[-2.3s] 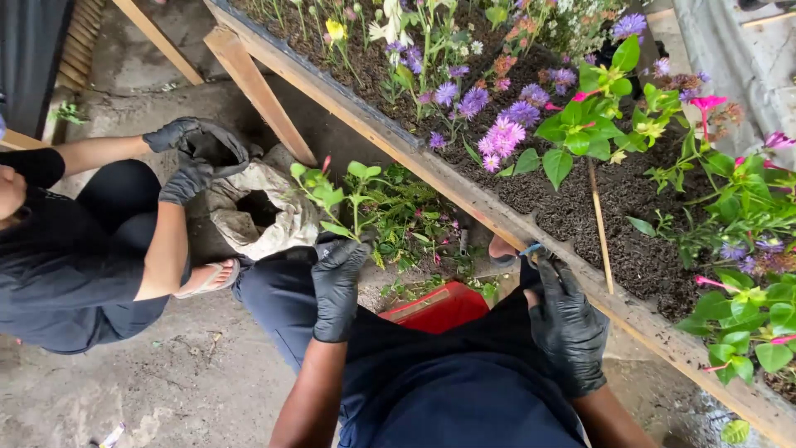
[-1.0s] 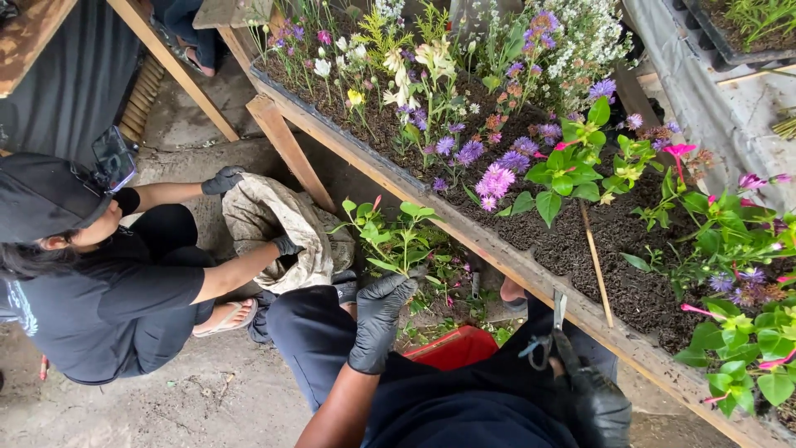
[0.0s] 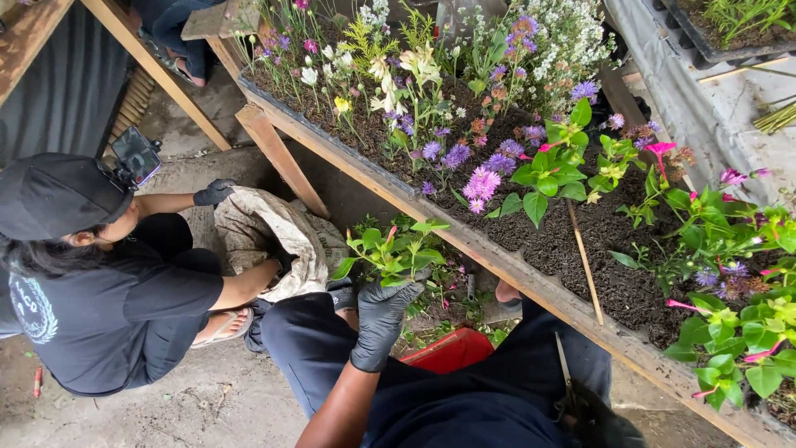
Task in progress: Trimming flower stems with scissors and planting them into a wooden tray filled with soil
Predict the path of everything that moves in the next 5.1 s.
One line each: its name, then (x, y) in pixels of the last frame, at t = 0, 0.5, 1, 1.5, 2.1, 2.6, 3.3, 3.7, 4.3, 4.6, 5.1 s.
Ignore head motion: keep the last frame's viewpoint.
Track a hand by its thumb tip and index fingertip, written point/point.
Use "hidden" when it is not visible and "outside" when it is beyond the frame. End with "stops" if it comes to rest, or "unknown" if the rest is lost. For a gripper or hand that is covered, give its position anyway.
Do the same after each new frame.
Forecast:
leafy sprig with pink bud: (392, 253) (403, 246) (417, 259) (421, 259) (424, 260) (408, 265) (350, 262) (377, 273) (364, 246) (371, 245) (388, 276)
metal scissors: (567, 383) (538, 365) (488, 316) (487, 315) (484, 315) (467, 319) (445, 341) (440, 333) (442, 328) stops
left hand: (424, 288)/(420, 271) (427, 299)/(422, 287) (438, 313)/(436, 302) (440, 314)/(436, 303) (442, 313)/(440, 302) (428, 317)/(424, 311) (393, 290)/(361, 272) (373, 279)/(375, 253) (403, 282)/(398, 276) (406, 281)/(399, 276) (369, 284)/(375, 262)
right hand: (563, 420)/(580, 381) (539, 394)/(534, 363) (497, 329)/(494, 302) (496, 328)/(494, 299) (484, 330)/(493, 304) (465, 337)/(465, 303) (444, 372)/(426, 348) (439, 358)/(447, 367) (439, 350)/(449, 363) (443, 351)/(450, 363) (439, 341)/(450, 363)

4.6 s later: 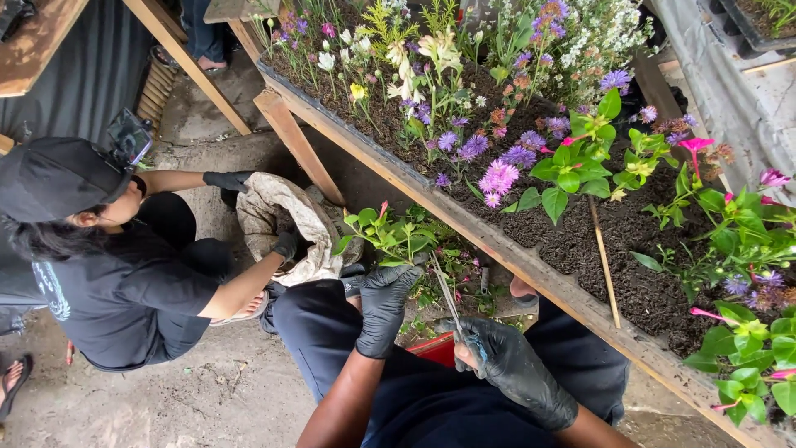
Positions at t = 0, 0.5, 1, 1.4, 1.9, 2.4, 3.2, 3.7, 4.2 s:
leafy sprig with pink bud: (387, 235) (403, 267) (406, 266) (405, 263) (392, 252) (385, 270) (389, 273) (387, 243) (404, 228)
metal scissors: (456, 321) (454, 318) (452, 312) (451, 314) (468, 322) (469, 341) (463, 330) (467, 321) (462, 324)
left hand: (420, 274)/(414, 268) (383, 274)/(390, 253) (374, 284)/(392, 266) (388, 267)/(403, 242) (395, 272)/(395, 246) (374, 276)/(380, 264) (402, 276)/(398, 264) (412, 267)/(404, 254) (419, 262)/(409, 257)
right hand: (456, 346)/(462, 359) (452, 337)/(462, 359) (448, 330)/(459, 351) (447, 331)/(457, 349) (467, 343)/(471, 354) (469, 366)/(475, 375) (461, 351)/(471, 364) (465, 348)/(473, 361) (456, 350)/(463, 351)

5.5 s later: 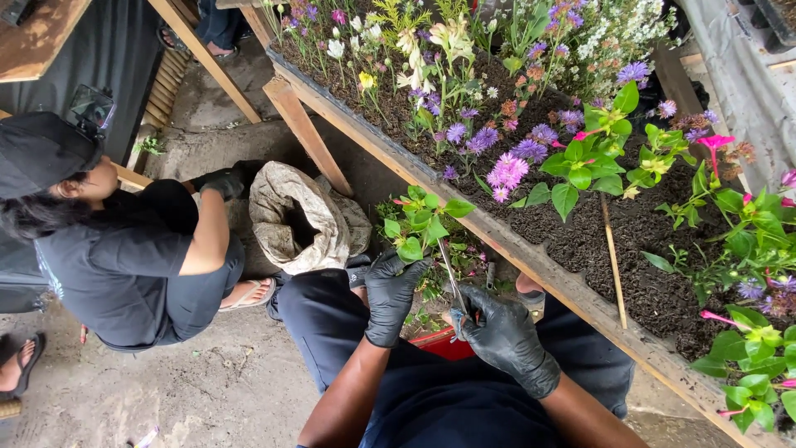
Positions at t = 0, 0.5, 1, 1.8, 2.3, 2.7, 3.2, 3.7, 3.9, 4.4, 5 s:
leafy sprig with pink bud: (420, 223) (422, 223) (422, 221) (420, 219) (437, 229) (440, 233) (442, 237) (439, 232) (426, 226) (420, 233) (420, 243)
metal scissors: (459, 301) (459, 301) (460, 301) (471, 304) (485, 311) (484, 309) (482, 306) (477, 300) (479, 299) (476, 296) (466, 292)
left hand: (429, 262)/(424, 248) (429, 262)/(423, 255) (430, 262)/(423, 257) (422, 258)/(416, 252) (418, 257)/(413, 245) (420, 258)/(415, 246) (423, 260)/(418, 246) (416, 255)/(415, 254) (416, 255)/(413, 246) (418, 267)/(410, 257) (388, 270)/(391, 269)
right hand: (450, 313)/(448, 286) (454, 313)/(452, 287) (450, 312)/(448, 286) (465, 326)/(467, 321) (486, 335)/(480, 333) (483, 328)/(500, 346) (480, 320)/(495, 340) (476, 318)/(484, 336) (476, 321)/(466, 324) (473, 318)/(470, 333) (463, 308)/(457, 312)

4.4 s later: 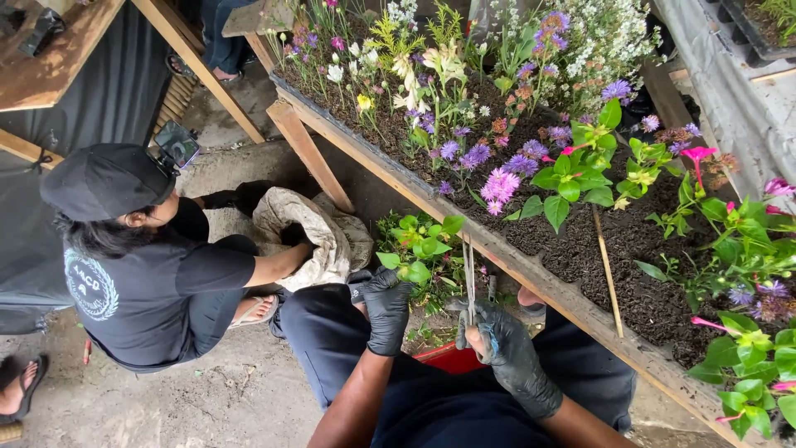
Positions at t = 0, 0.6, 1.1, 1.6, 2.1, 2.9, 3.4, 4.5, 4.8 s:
metal scissors: (471, 306) (462, 302) (467, 296) (474, 317) (469, 317) (476, 310) (481, 312) (482, 310) (505, 316)
left hand: (416, 280)/(408, 270) (388, 283)/(391, 282) (402, 284)/(393, 278) (389, 282)/(398, 265) (417, 273)/(407, 266) (415, 274)/(407, 272) (408, 276)/(405, 267) (411, 274)/(408, 266) (404, 277)/(403, 267)
right hand: (469, 328)/(466, 343) (459, 318)/(453, 322) (462, 320)/(467, 339) (472, 340)/(489, 355) (472, 337)/(484, 343) (476, 328)/(472, 313) (479, 327)/(502, 343) (481, 330)/(471, 311) (499, 336)/(510, 351)

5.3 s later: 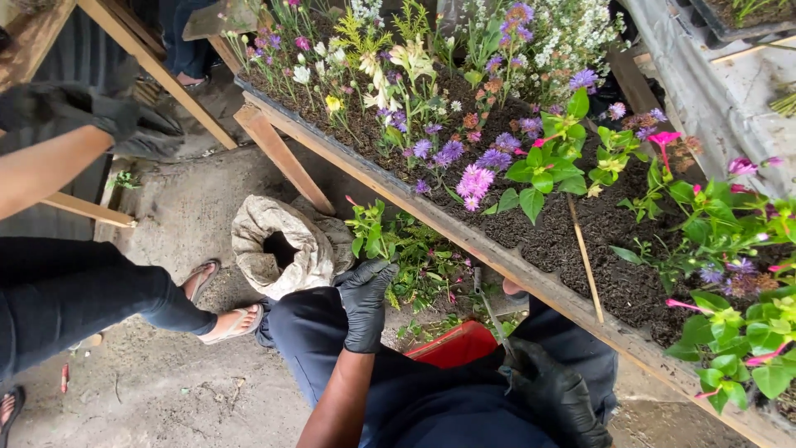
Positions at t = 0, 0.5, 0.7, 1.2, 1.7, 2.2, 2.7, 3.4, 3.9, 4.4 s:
leafy sprig with pink bud: (369, 231) (383, 226) (393, 228) (444, 232) (566, 346) (608, 354) (598, 343) (531, 285) (470, 220) (512, 199)
metal scissors: (502, 339) (538, 362) (566, 380) (619, 402) (613, 361) hidden hidden (610, 348) (638, 357) (638, 357)
left hand: (405, 270)/(388, 263) (421, 265)/(404, 256) (418, 275)/(408, 266) (456, 285)/(449, 272) (568, 382)/(565, 361) (608, 387)/(606, 370) (599, 387)/(605, 374) (532, 331)/(536, 312) (480, 259)/(480, 246) (509, 229)/(507, 220)
right hand: (495, 422)/(495, 392) (530, 428)/(539, 407) (562, 408)/(578, 387) (608, 421)/(625, 405) (606, 346)/(622, 357) (606, 363)/(615, 357) (595, 383)/(619, 360) (615, 371)/(625, 347) (634, 402)/(641, 365) (579, 287)/(592, 272)

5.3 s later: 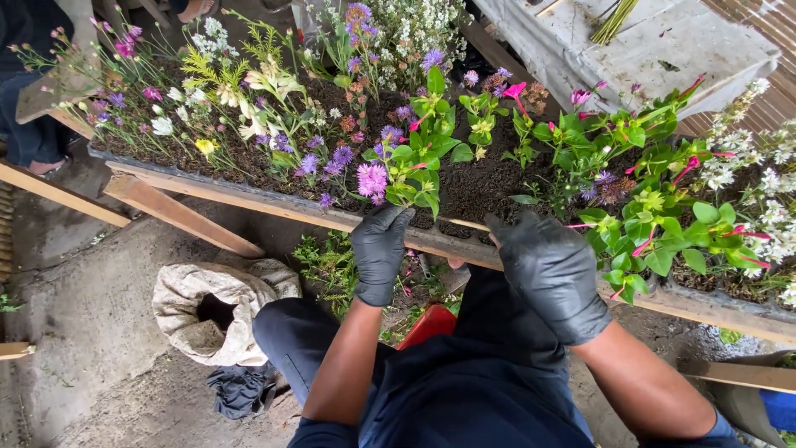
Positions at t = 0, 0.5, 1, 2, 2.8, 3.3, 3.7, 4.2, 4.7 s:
leafy sprig with pink bud: (413, 179) (414, 176) (416, 175) (424, 180) (450, 208) (420, 184) (413, 179) stops
thin wooden stick: (470, 225) (442, 215) (452, 222) (468, 234) (489, 231) (486, 229) (460, 232) (457, 239) (456, 227)
left hand: (411, 209)/(408, 201) (413, 206)/(410, 200) (418, 205)/(417, 200) (422, 208)/(417, 207) (428, 221)/(416, 197) (423, 207)/(414, 199) stops
right hand: (510, 235)/(510, 219) (443, 214)/(456, 218) (423, 201)/(431, 199) (487, 271)/(477, 243) (504, 279)/(496, 258) (501, 280)/(499, 262) (469, 283)/(465, 253) (481, 285)/(468, 250) (471, 279)/(462, 244)

